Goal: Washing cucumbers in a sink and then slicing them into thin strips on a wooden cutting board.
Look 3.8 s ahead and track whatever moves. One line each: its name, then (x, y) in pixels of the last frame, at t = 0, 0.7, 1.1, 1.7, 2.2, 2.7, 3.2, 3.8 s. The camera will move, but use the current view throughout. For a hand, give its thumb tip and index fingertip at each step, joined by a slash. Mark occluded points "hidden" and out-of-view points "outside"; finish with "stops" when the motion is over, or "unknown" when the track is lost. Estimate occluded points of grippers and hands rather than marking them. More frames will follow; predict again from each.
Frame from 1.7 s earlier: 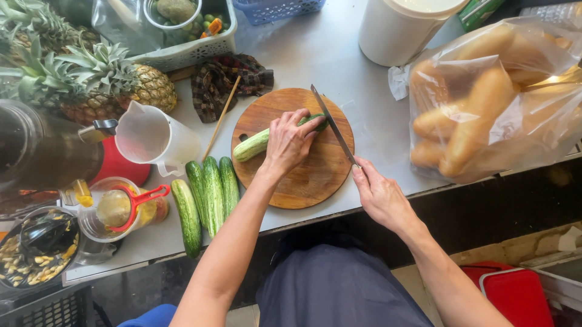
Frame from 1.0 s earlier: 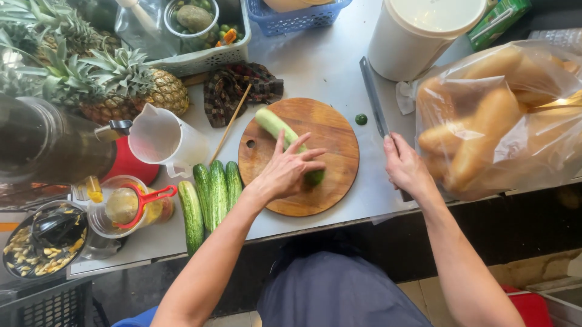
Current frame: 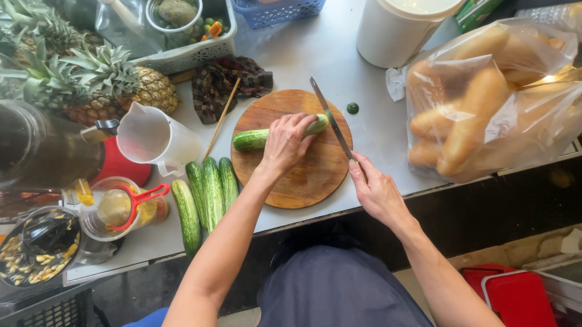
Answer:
wooden-handled kitchen knife: (342, 139) (337, 141) (376, 119) (379, 127) (334, 120) (339, 124) stops
small clear plastic bag: hidden hidden hidden (386, 184) (270, 105) (302, 119) (358, 100) hidden
dark green cucumber tip: (353, 108) (353, 108) (353, 108) (334, 102) (321, 98) (247, 79) stops
left hand: (311, 139)/(316, 118) (312, 137)/(322, 122) (314, 138)/(321, 121) (375, 201)/(377, 201) (254, 113)/(247, 105) (295, 123)/(296, 104) (358, 105)/(344, 92) (402, 100)/(408, 86)
right hand: (354, 164)/(350, 153) (348, 164)/(344, 156) (379, 134)/(375, 136) (380, 144)/(380, 131) (339, 152)/(341, 129) (307, 165)/(308, 124) (378, 106)/(379, 82) unknown

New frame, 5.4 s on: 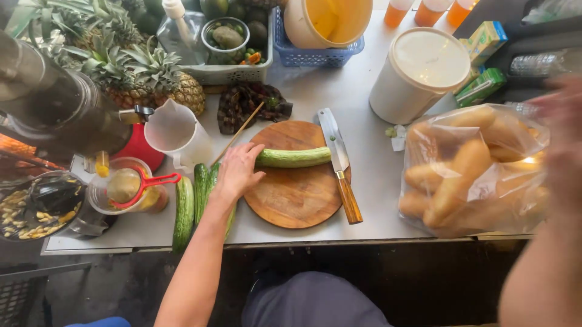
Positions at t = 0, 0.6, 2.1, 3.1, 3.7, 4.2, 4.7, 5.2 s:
cucumber being sliced: (287, 158) (283, 161) (266, 158) (258, 137) (258, 144) (261, 141) (256, 141) (263, 143)
wooden-handled kitchen knife: (338, 163) (349, 159) (336, 172) (314, 171) (317, 155) (297, 172) (294, 172) (300, 174)
left hand: (264, 175)/(263, 147) (355, 167)/(342, 143) (297, 156)/(277, 124) (274, 138)/(266, 112) (287, 149)/(269, 124) (268, 135)/(262, 125) (267, 131)/(263, 128) (276, 134)/(271, 134)
right hand: (566, 93)/(537, 95) (347, 197)/(354, 173) (338, 199)/(346, 177) (317, 207)/(321, 181) (319, 194)/(324, 165) (300, 204)/(304, 177) (299, 199)/(304, 179) (307, 199)/(309, 181)

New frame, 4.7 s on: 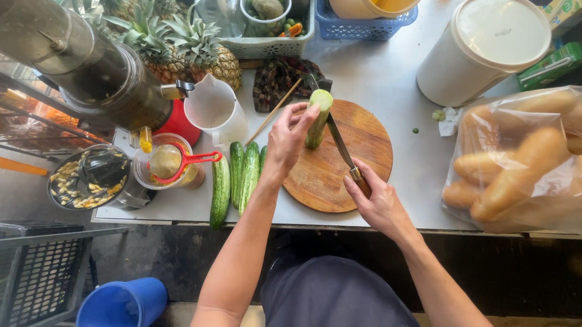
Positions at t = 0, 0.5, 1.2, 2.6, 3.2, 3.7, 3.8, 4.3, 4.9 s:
cucumber being sliced: (317, 118) (325, 122) (325, 121) (330, 119) (332, 117) (328, 101) (343, 118) (330, 173) (332, 175)
wooden-handled kitchen knife: (345, 153) (353, 156) (354, 135) (349, 153) (337, 166) (409, 212) (426, 207) (377, 174) (347, 172)
left hand: (320, 107)/(311, 104) (328, 112)/(318, 111) (331, 109)/(320, 113) (349, 114)/(334, 80) (351, 111)/(339, 82) (337, 75)/(327, 61) (349, 90)/(334, 70) (335, 147)/(319, 110) (333, 165)/(330, 149)
right hand: (346, 181)/(350, 160) (355, 182)/(357, 163) (367, 166)/(363, 150) (355, 177)/(355, 167) (343, 184)/(342, 179) (430, 234)/(413, 231) (441, 230)/(429, 225) (381, 202)/(380, 188) (354, 193)/(351, 183)

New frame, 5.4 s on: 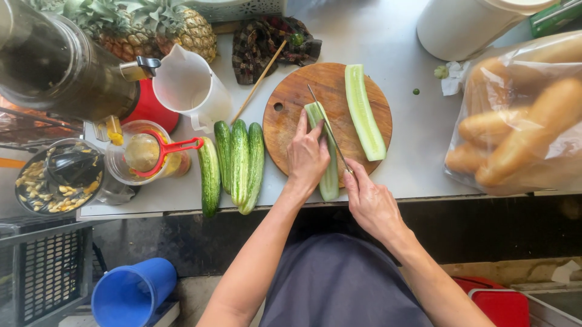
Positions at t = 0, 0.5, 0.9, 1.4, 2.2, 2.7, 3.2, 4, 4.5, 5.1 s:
right hand: (346, 174)/(343, 161) (345, 163)/(339, 153) (346, 167)/(341, 159) (346, 171)/(339, 164) (351, 180)/(344, 173) (347, 170)/(339, 162) (346, 176)/(339, 168) (347, 175)/(340, 166) (342, 167)/(335, 158) (346, 169)/(338, 162)

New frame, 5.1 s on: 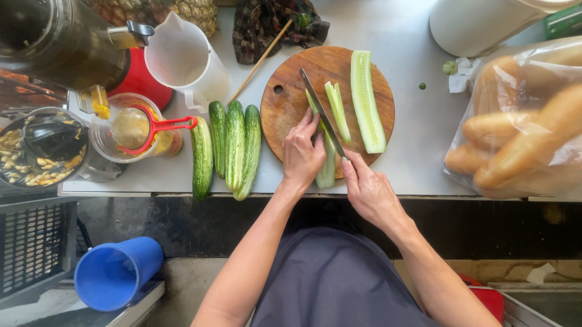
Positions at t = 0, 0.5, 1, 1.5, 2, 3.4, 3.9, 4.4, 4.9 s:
cucumber being sliced: (326, 142) (324, 139) (324, 140) (324, 141) (322, 133) (322, 137) (322, 139) (321, 130) (322, 134)
right hand: (345, 162)/(337, 154) (341, 161)/(333, 154) (344, 165)/(336, 156) (343, 168)/(336, 162) (353, 159)/(346, 152) (344, 165)/(335, 155) (342, 170)/(336, 169) (351, 160)/(345, 155) (345, 170)/(338, 163)

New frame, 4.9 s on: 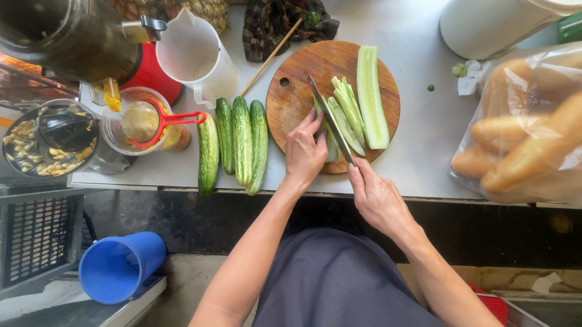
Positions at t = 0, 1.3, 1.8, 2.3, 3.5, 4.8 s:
cucumber being sliced: (328, 133) (328, 136) (324, 122) (324, 125) (324, 128) (321, 129)
right hand: (351, 168)/(344, 162) (352, 176)/(344, 173) (356, 160)/(349, 154) (348, 166)/(342, 163) (346, 168)/(338, 165) (345, 178)/(338, 173)

